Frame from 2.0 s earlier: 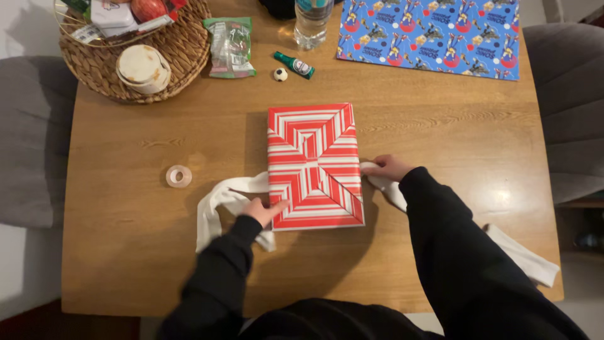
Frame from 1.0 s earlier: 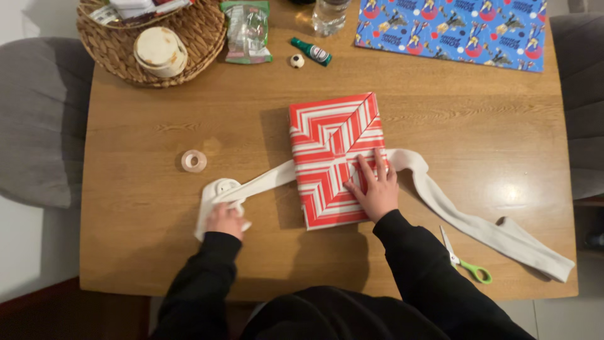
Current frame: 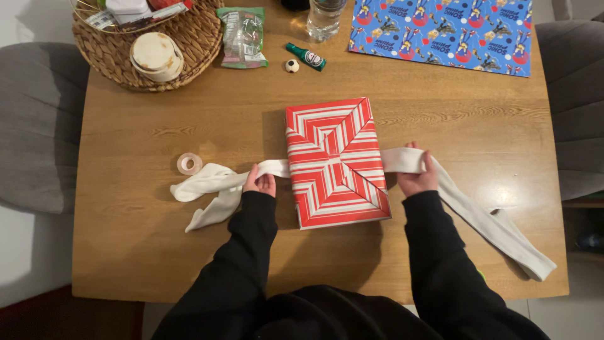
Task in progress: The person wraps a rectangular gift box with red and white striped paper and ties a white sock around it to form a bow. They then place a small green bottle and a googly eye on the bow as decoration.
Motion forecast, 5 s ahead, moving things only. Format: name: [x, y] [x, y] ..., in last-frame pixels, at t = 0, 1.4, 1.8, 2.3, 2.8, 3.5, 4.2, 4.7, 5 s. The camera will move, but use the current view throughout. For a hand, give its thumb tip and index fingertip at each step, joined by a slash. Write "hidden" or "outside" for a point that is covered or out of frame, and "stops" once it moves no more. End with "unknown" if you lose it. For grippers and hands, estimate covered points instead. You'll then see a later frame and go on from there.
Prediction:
long white sock ribbon: [279, 168] [275, 184] [271, 186] [275, 196] [355, 190] [333, 166] [344, 161] stops
left hand: [253, 166]/[255, 169] outside outside unknown
right hand: [430, 153]/[417, 145] outside [575, 141]/[575, 126] [213, 187]/[211, 152] [301, 177]/[294, 171] [354, 153]/[360, 146] [346, 140]/[342, 143] [341, 201]/[334, 201] [336, 194]/[341, 190]

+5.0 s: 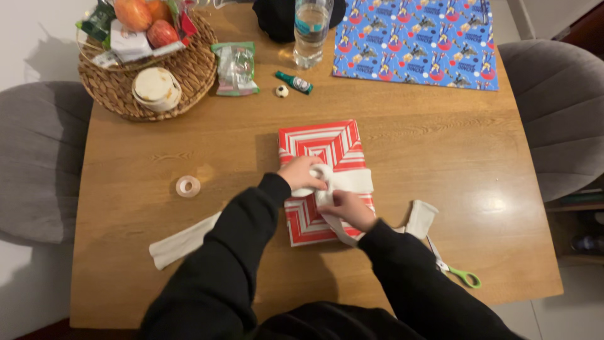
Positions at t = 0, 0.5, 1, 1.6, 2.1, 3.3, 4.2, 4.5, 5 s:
red and white striped gift box: [327, 182] [327, 182] [322, 185] [324, 187] [326, 185] [329, 189] [321, 198] stops
long white sock ribbon: [328, 182] [329, 179] [325, 185] [321, 179] [331, 171] [326, 189] [329, 184] [328, 183] [326, 195]
left hand: [324, 189]/[324, 173] [321, 179]/[328, 167] [328, 208]/[308, 176] [330, 208]/[312, 176] [296, 188]/[272, 169] [323, 260]/[314, 263] [301, 252]/[312, 260] [294, 259]/[298, 256] [305, 262]/[311, 265]
right hand: [324, 210]/[329, 206] [336, 192]/[335, 191] [341, 175]/[330, 163] [358, 109]/[349, 104] [353, 106]/[358, 109] [360, 152]/[369, 157] [324, 127]/[330, 119] [337, 121]/[347, 114] [324, 142]/[332, 133]

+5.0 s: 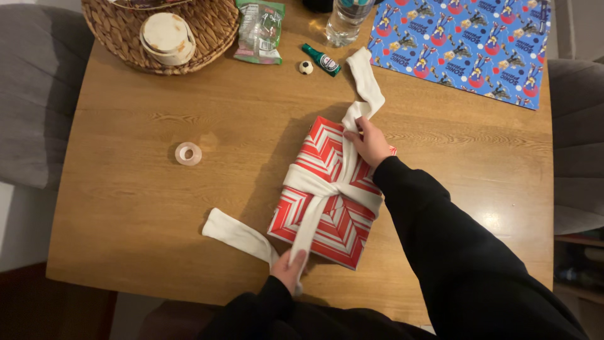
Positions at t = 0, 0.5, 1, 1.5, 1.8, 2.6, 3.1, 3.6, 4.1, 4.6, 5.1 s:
red and white striped gift box: [332, 192] [332, 192] [326, 200] [336, 220] [327, 223] [326, 233] [330, 229] [330, 231] [328, 223] stops
long white sock ribbon: [337, 188] [337, 192] [339, 201] [330, 210] [326, 216] [320, 214] [327, 222] [326, 220] [325, 226] [333, 208] [325, 204]
left hand: [302, 253]/[307, 256] [310, 272]/[303, 275] [300, 264]/[292, 239] [268, 224]/[276, 219] [266, 226]/[257, 224] [223, 206]/[235, 201] [386, 245]/[402, 229] [274, 219]/[274, 206] [316, 224]/[318, 219] [327, 199]/[326, 182] [251, 202]/[251, 198]
right hand: [347, 132]/[357, 124] [353, 119]/[364, 116] [353, 125]/[350, 130] [413, 175]/[400, 172] [388, 212]/[384, 203] [328, 229]/[310, 208] [321, 220]/[313, 201] [323, 217]/[320, 198] [313, 219]/[323, 194] [321, 210]/[323, 195] [314, 216]/[311, 193]

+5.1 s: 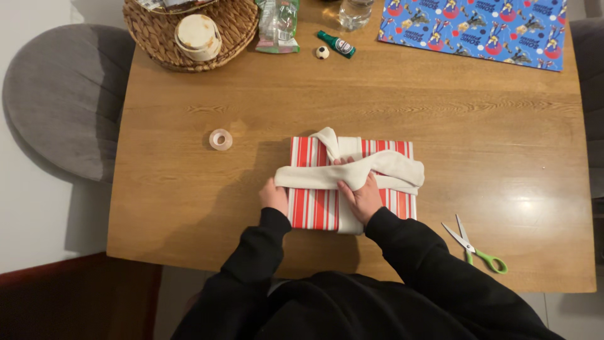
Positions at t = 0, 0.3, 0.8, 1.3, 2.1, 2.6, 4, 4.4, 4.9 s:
long white sock ribbon: [350, 175] [349, 176] [350, 177] [350, 180] [353, 189] [349, 182] [355, 167] [356, 172] [349, 170]
left hand: [281, 181]/[279, 178] [276, 183]/[277, 180] [276, 180]/[277, 174] [306, 188]/[309, 166] [352, 199]/[351, 171] [357, 210]/[370, 183] [364, 164]/[365, 164] [361, 166]/[361, 164] [362, 166]/[366, 175]
right hand: [340, 182]/[336, 161] [338, 186]/[335, 165] [339, 186]/[337, 165] [339, 191]/[340, 166] [435, 199]/[433, 176] [392, 182]/[390, 170] [437, 172]/[458, 158] [465, 197]/[460, 201] [418, 192]/[411, 182]

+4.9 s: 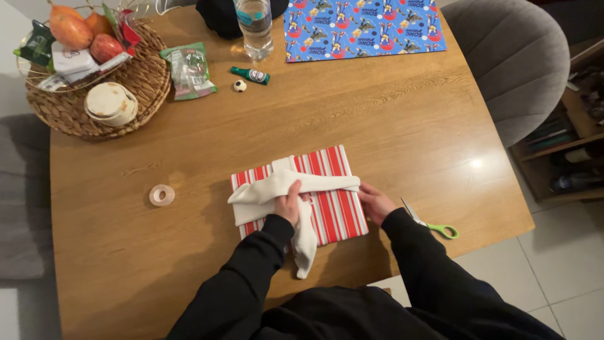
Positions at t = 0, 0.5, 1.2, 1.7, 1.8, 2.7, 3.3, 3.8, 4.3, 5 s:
red and white striped gift box: [298, 200] [302, 202] [311, 201] [310, 199] [310, 199] [307, 200] [303, 201] stops
long white sock ribbon: [291, 189] [293, 185] [303, 189] [302, 187] [302, 188] [303, 188] [304, 197] [296, 197] [308, 194] [307, 193]
left hand: [298, 183]/[304, 190] [287, 178]/[295, 188] [298, 178]/[305, 187] [302, 183]/[307, 185] [302, 184]/[306, 185] [303, 188]/[295, 173] [302, 198]/[299, 188] [284, 217]/[282, 208] [305, 188]/[295, 183] [306, 200]/[297, 195]
right hand: [360, 192]/[352, 183] [349, 194]/[341, 189] [373, 188]/[368, 180] [367, 175]/[364, 176] [365, 182]/[364, 178] [314, 184]/[326, 178] [322, 209]/[322, 198] [314, 189]/[316, 181] [321, 189]/[322, 187] [322, 173]/[325, 163]

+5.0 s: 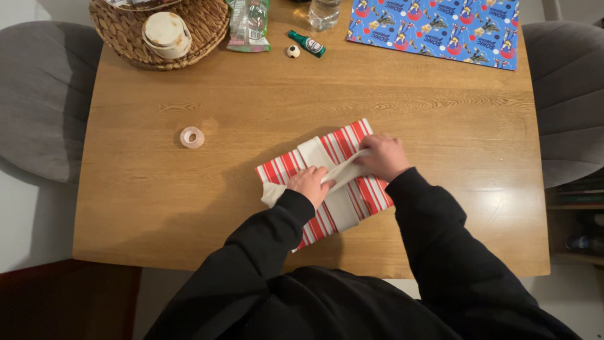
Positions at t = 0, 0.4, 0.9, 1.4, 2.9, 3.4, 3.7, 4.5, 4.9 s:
long white sock ribbon: [335, 177] [334, 172] [335, 179] [339, 173] [330, 180] [329, 181] [326, 185] [336, 180] [331, 183]
left hand: [332, 183]/[323, 176] [328, 184]/[324, 174] [329, 193]/[326, 182] [333, 182]/[328, 173] [325, 192]/[315, 185] [325, 191]/[321, 172] [315, 189]/[318, 173] [326, 192]/[332, 186] [315, 187]/[315, 182]
right hand: [356, 160]/[361, 151] [336, 151]/[340, 143] [336, 161]/[334, 164] [337, 192]/[345, 181] [350, 207]/[355, 189] [335, 191]/[335, 181] [343, 199]/[345, 197] [333, 186]/[347, 176] [328, 190]/[329, 177]

